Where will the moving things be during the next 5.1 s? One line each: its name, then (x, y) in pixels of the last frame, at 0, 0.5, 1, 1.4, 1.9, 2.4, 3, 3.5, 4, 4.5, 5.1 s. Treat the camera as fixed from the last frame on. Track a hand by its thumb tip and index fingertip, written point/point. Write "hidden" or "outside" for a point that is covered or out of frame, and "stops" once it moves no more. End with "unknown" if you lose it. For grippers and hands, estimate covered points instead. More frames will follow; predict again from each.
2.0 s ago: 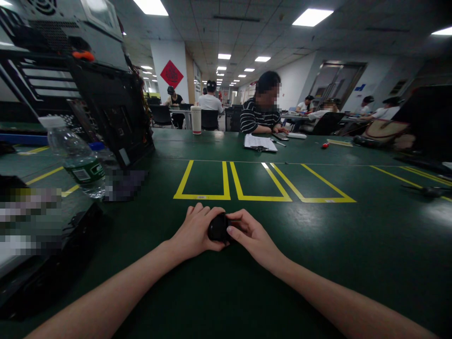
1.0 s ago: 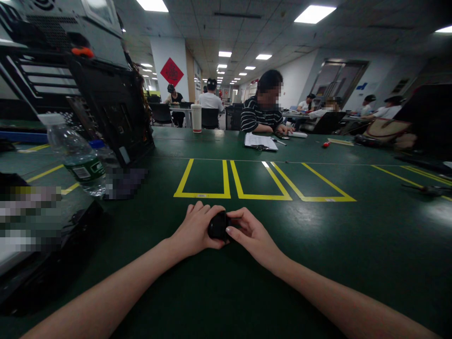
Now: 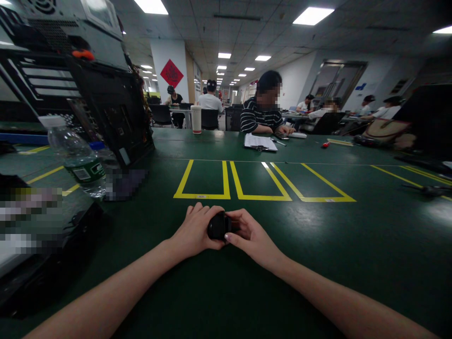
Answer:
left hand: (222, 243)/(224, 214) (224, 243)/(225, 213) (224, 243)/(224, 213) (225, 244)/(225, 214) (226, 243)/(227, 214) (233, 251)/(233, 200) (229, 243)/(231, 210) (232, 243)/(231, 214) (226, 248)/(232, 218) (226, 247)/(232, 217) (229, 245)/(234, 210)
right hand: (229, 237)/(226, 218) (230, 230)/(228, 217) (231, 231)/(231, 216) (227, 233)/(226, 218) (226, 232)/(225, 219) (226, 231)/(225, 217) (229, 226)/(226, 220) (229, 227)/(224, 219) (228, 236)/(226, 219) (228, 231)/(224, 222) (225, 237)/(225, 223)

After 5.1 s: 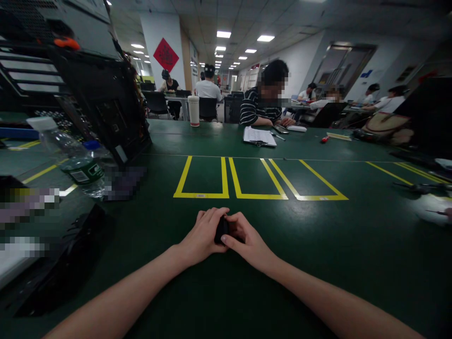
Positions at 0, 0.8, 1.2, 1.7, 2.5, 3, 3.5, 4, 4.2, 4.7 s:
left hand: (227, 244)/(232, 212) (227, 249)/(223, 203) (225, 245)/(228, 216) stops
right hand: (224, 238)/(224, 224) (225, 236)/(226, 222) (229, 238)/(227, 225) (229, 236)/(225, 224) (230, 229)/(226, 221) (230, 231)/(226, 221) stops

